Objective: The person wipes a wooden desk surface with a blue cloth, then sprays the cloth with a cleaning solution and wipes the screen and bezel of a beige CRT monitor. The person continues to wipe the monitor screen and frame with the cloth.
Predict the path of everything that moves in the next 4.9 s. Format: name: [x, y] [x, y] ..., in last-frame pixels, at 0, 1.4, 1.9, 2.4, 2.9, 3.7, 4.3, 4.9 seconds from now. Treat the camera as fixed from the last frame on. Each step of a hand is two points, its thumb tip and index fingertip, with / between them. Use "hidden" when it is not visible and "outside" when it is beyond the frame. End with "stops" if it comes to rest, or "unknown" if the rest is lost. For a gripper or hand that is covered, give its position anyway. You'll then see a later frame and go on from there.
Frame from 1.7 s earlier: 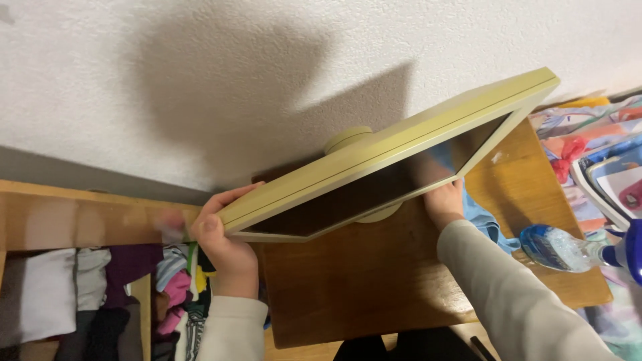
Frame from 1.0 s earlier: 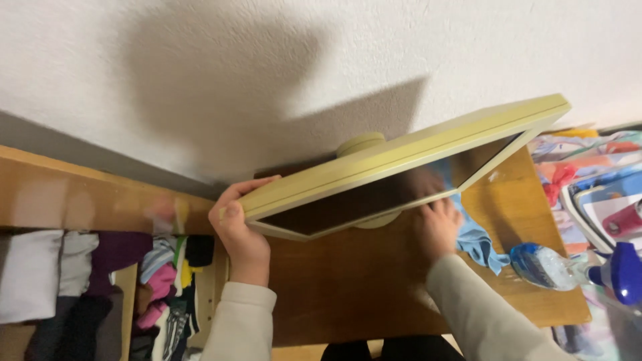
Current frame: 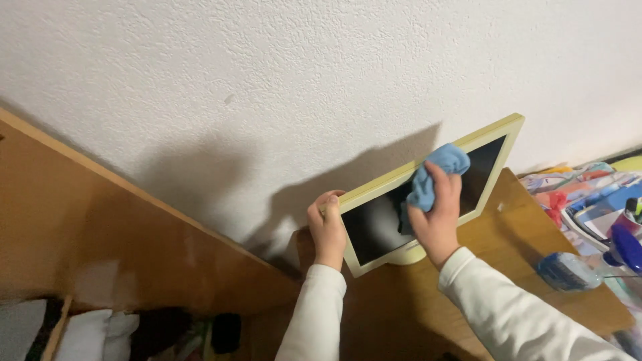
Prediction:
beige flat-screen monitor: [421, 198] [432, 210] [410, 234] [429, 210] [417, 212] [414, 204] [424, 204] [419, 197]
blue cleaning cloth: [433, 178] [314, 248] [476, 211] [366, 225] [530, 154] [542, 167] [474, 261] [456, 272]
left hand: [335, 196]/[345, 193] [366, 221]/[359, 199] [338, 251]/[355, 216] [332, 231]/[348, 214] [342, 222]/[352, 205] [325, 196]/[331, 192] [328, 205]/[337, 201] [325, 206]/[334, 201]
right hand: [416, 201]/[428, 163] [329, 277]/[317, 243] [460, 201]/[460, 165] [342, 267]/[340, 222] [493, 169]/[493, 134] [523, 180]/[523, 144] [470, 256]/[481, 233] [439, 276]/[431, 262]

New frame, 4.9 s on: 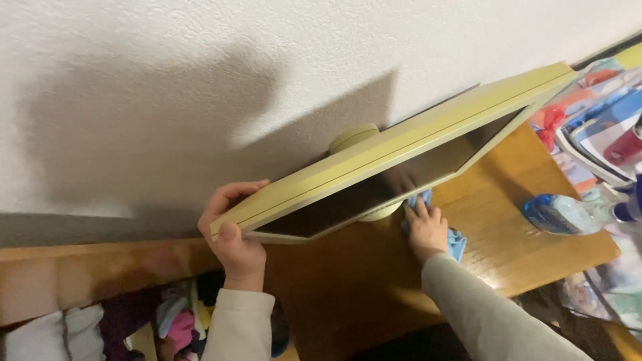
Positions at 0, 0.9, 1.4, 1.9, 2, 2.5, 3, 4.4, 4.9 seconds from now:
beige flat-screen monitor: [379, 175] [359, 199] [378, 191] [377, 201] [381, 199] [373, 210] [400, 200] [410, 175] [376, 179]
blue cleaning cloth: [433, 226] [479, 150] [325, 226] [401, 212] [425, 203] [539, 96] [300, 214] [396, 206] [473, 164]
left hand: [229, 225]/[258, 193] [230, 227]/[253, 200] [234, 226]/[255, 200] [231, 237]/[255, 207] [229, 239]/[256, 207] [236, 234]/[262, 204] [233, 205]/[254, 172] [271, 205]/[282, 193] [243, 209]/[252, 199]
right hand: [414, 224]/[406, 208] [446, 168]/[487, 135] [307, 260]/[292, 253] [385, 234]/[383, 232] [417, 220]/[412, 218] [501, 148]/[523, 100] [270, 261]/[248, 218] [349, 236]/[337, 232] [395, 213]/[393, 213]

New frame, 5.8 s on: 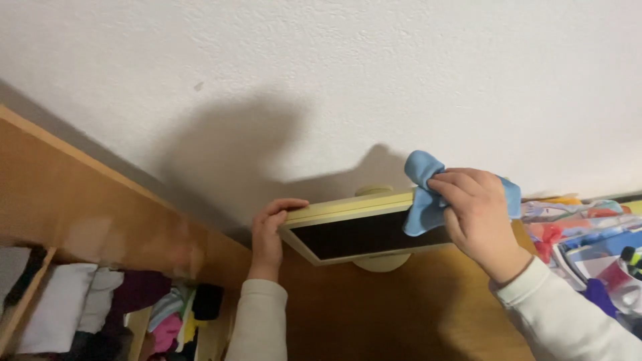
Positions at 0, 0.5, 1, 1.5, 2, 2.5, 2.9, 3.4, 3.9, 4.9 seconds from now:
beige flat-screen monitor: [379, 229] [365, 221] [361, 227] [361, 227] [380, 214] [377, 214] [375, 217] [375, 218] [378, 217] [393, 211]
blue cleaning cloth: [439, 196] [324, 219] [266, 252] [458, 301] [468, 247] [465, 243] [465, 258] [470, 258] [461, 272] [402, 291]
left hand: [285, 214]/[302, 204] [248, 215]/[266, 184] [245, 279]/[247, 282] [282, 264]/[286, 252] [277, 237]/[283, 234] [277, 237]/[284, 230] [274, 227]/[285, 224] [275, 221]/[287, 222] [278, 221]/[295, 224] [279, 224]/[296, 227]
right hand: [458, 204]/[430, 185] [302, 222]/[294, 212] [211, 295]/[205, 296] [488, 250]/[481, 255] [499, 204]/[486, 195] [497, 187]/[478, 197] [491, 191]/[477, 198] [495, 191]/[479, 214] [514, 239]/[490, 240] [386, 270]/[394, 274]

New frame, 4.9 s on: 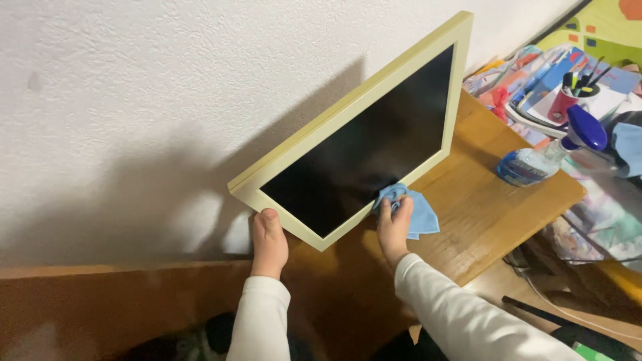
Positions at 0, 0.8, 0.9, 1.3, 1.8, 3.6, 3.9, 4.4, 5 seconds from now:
beige flat-screen monitor: [366, 143] [352, 152] stops
blue cleaning cloth: [409, 211] [400, 345] [420, 359] outside outside hidden hidden hidden hidden
blue cloth with white tag: [629, 148] [629, 148] [629, 148] [629, 148] [629, 148] [629, 148] outside outside [458, 210]
left hand: [263, 215]/[280, 209] [282, 234]/[280, 221] [294, 265]/[304, 256] [349, 353]/[349, 350] outside [429, 235]/[431, 243] [491, 200]/[493, 209] outside [405, 209]/[416, 204]
right hand: [386, 201]/[395, 200] [402, 338]/[398, 321] [428, 359]/[419, 331] outside outside [639, 198]/outside outside outside [498, 177]/[496, 169]

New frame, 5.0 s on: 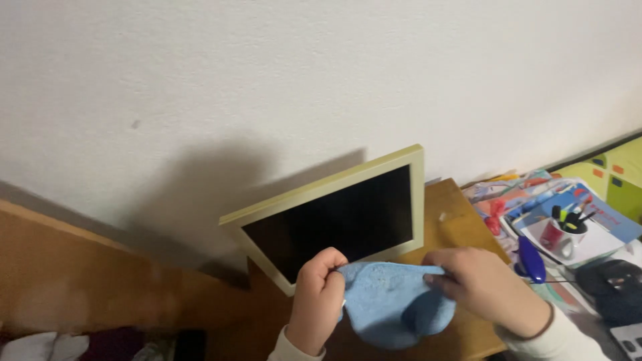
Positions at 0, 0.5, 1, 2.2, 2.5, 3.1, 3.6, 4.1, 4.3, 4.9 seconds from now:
blue cloth with white tag: [393, 301] [268, 236] [296, 221] [392, 184] [398, 184] [369, 197] [282, 223] [310, 254] [274, 243] [370, 210]
left hand: [333, 283]/[341, 282] [212, 191]/[219, 184] [251, 218]/[245, 200] [350, 179]/[341, 184] [392, 169]/[382, 167] [318, 206]/[317, 179] [237, 238]/[228, 210] [289, 285]/[283, 250] [270, 264]/[249, 236] [353, 231]/[346, 211]
right hand: [427, 283]/[429, 276] [263, 184]/[267, 170] [251, 210]/[271, 205] [353, 178]/[361, 173] [396, 168]/[390, 151] [327, 207]/[321, 178] [246, 236]/[229, 211] [317, 275]/[290, 254] [274, 261]/[253, 242] [358, 217]/[358, 207]

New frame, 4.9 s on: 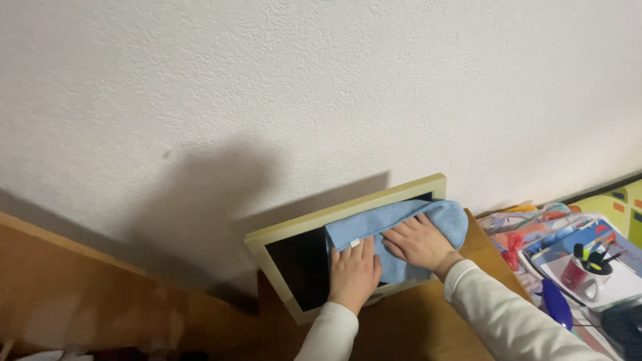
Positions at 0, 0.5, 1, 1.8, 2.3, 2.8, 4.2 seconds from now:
blue cloth with white tag: [395, 236] [421, 249] [398, 259] [356, 284] [315, 282] [347, 309] [439, 245]
left hand: [377, 257]/[370, 235] [400, 271]/[407, 253] [380, 281]/[377, 267] [319, 313]/[326, 296] [297, 306]/[298, 283] [323, 342]/[329, 320] [421, 258]/[431, 237]
right hand: [383, 242]/[383, 232] [420, 261]/[420, 252] [395, 269]/[391, 256] [363, 295]/[344, 283] [320, 293]/[304, 279] [364, 318]/[348, 308] [438, 266]/[430, 239]

